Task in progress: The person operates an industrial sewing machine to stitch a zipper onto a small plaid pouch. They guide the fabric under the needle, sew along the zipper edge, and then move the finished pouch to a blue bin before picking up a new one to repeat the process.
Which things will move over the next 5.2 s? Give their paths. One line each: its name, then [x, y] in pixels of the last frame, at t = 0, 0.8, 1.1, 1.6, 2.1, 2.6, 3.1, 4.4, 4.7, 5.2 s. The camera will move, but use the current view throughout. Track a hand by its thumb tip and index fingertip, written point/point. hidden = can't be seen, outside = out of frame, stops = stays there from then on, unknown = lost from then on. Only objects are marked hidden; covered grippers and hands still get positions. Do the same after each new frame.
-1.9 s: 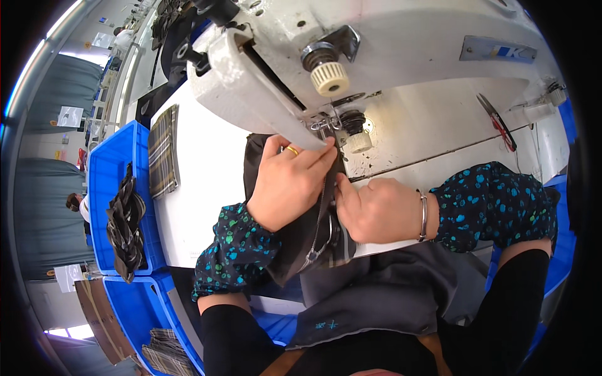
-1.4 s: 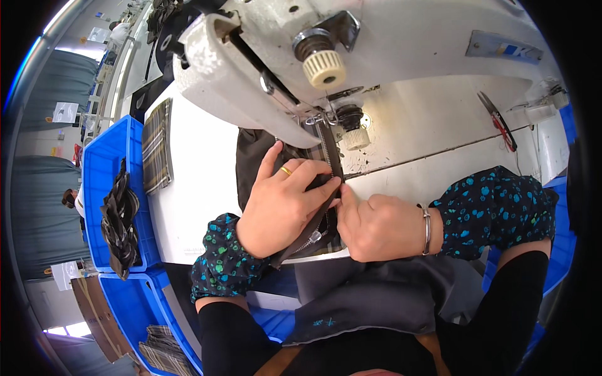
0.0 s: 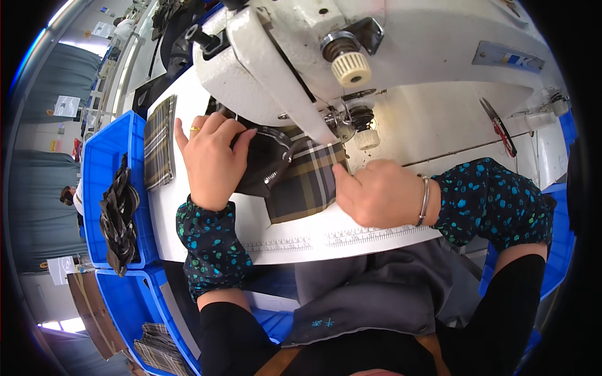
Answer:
dark plaid zipper pouch: [277, 169] [282, 171] [273, 162] [277, 153] [289, 153] [284, 144] [271, 127] [264, 148] stops
left hand: [249, 132]/[241, 136] [244, 130]/[241, 126] [339, 193]/[360, 158] [302, 189]/[317, 163] [327, 194]/[342, 179] [328, 180]/[343, 163] [317, 160]/[329, 141] [326, 162]/[327, 138] [315, 164]/[322, 145] [323, 157]/[329, 144]
right hand: [348, 205]/[350, 189] [343, 180]/[344, 174] [345, 192]/[342, 185] [370, 203]/[360, 183] [364, 222]/[352, 200] [356, 206]/[349, 187] [353, 179]/[338, 156] [351, 165]/[353, 161] [349, 174]/[346, 167] [353, 174]/[338, 163]

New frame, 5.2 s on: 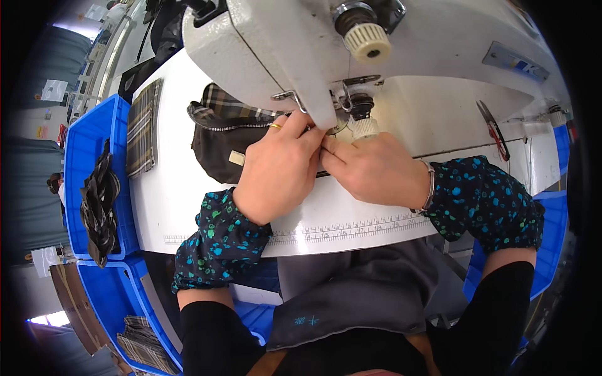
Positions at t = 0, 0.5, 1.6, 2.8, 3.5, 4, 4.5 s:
dark plaid zipper pouch: [249, 134] [249, 147] [257, 156] [253, 151] [253, 144] [255, 147] [245, 138]
left hand: [313, 148]/[320, 134] [314, 147]/[320, 128] [322, 166]/[328, 143] [320, 161]/[326, 137] [316, 160]/[322, 141] [317, 168]/[323, 150] [312, 147]/[319, 125]
right hand: [343, 167]/[329, 154] [337, 170]/[338, 159] [339, 205]/[338, 187] [348, 184]/[340, 167] [344, 188]/[336, 167] [344, 193]/[334, 173] [340, 174]/[335, 156]

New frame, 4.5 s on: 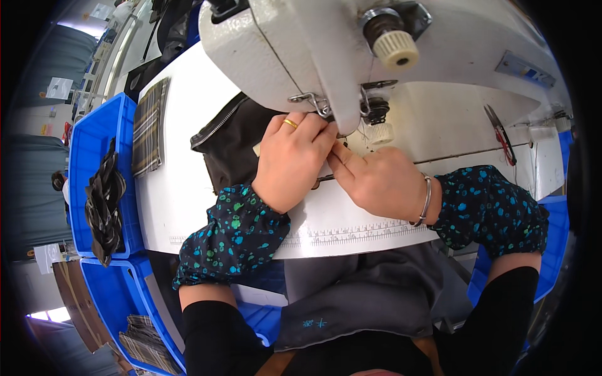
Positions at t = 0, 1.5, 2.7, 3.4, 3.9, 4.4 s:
dark plaid zipper pouch: [254, 139] [247, 132] [295, 191] [298, 195] [294, 177] [294, 170]
left hand: [321, 149]/[328, 128] [285, 150]/[308, 119] [320, 156]/[326, 130] [334, 169]/[338, 146] [328, 177]/[333, 157] [337, 199]/[341, 176]
right hand: [349, 177]/[344, 158] [342, 182]/[338, 157] [349, 205]/[337, 187] [356, 207]/[350, 189] [359, 206]/[359, 188] [361, 225]/[366, 210]

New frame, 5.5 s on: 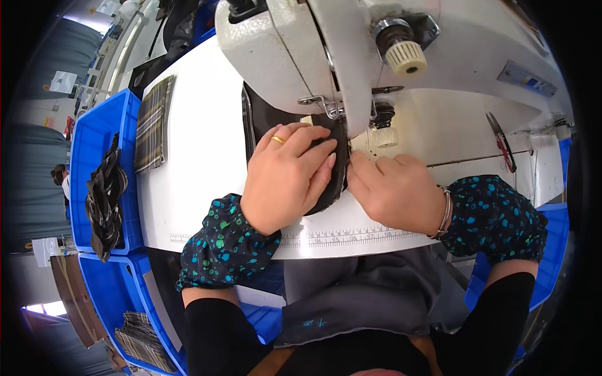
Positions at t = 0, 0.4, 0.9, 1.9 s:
dark plaid zipper pouch: [293, 141] [293, 137] [295, 139] [277, 108]
left hand: [326, 160]/[328, 143] [321, 192]/[341, 168] [318, 195]/[338, 177] [313, 140]/[324, 119]
right hand: [365, 180]/[363, 162] [359, 194]/[364, 190] [359, 210]/[362, 200] [359, 167]/[359, 158]

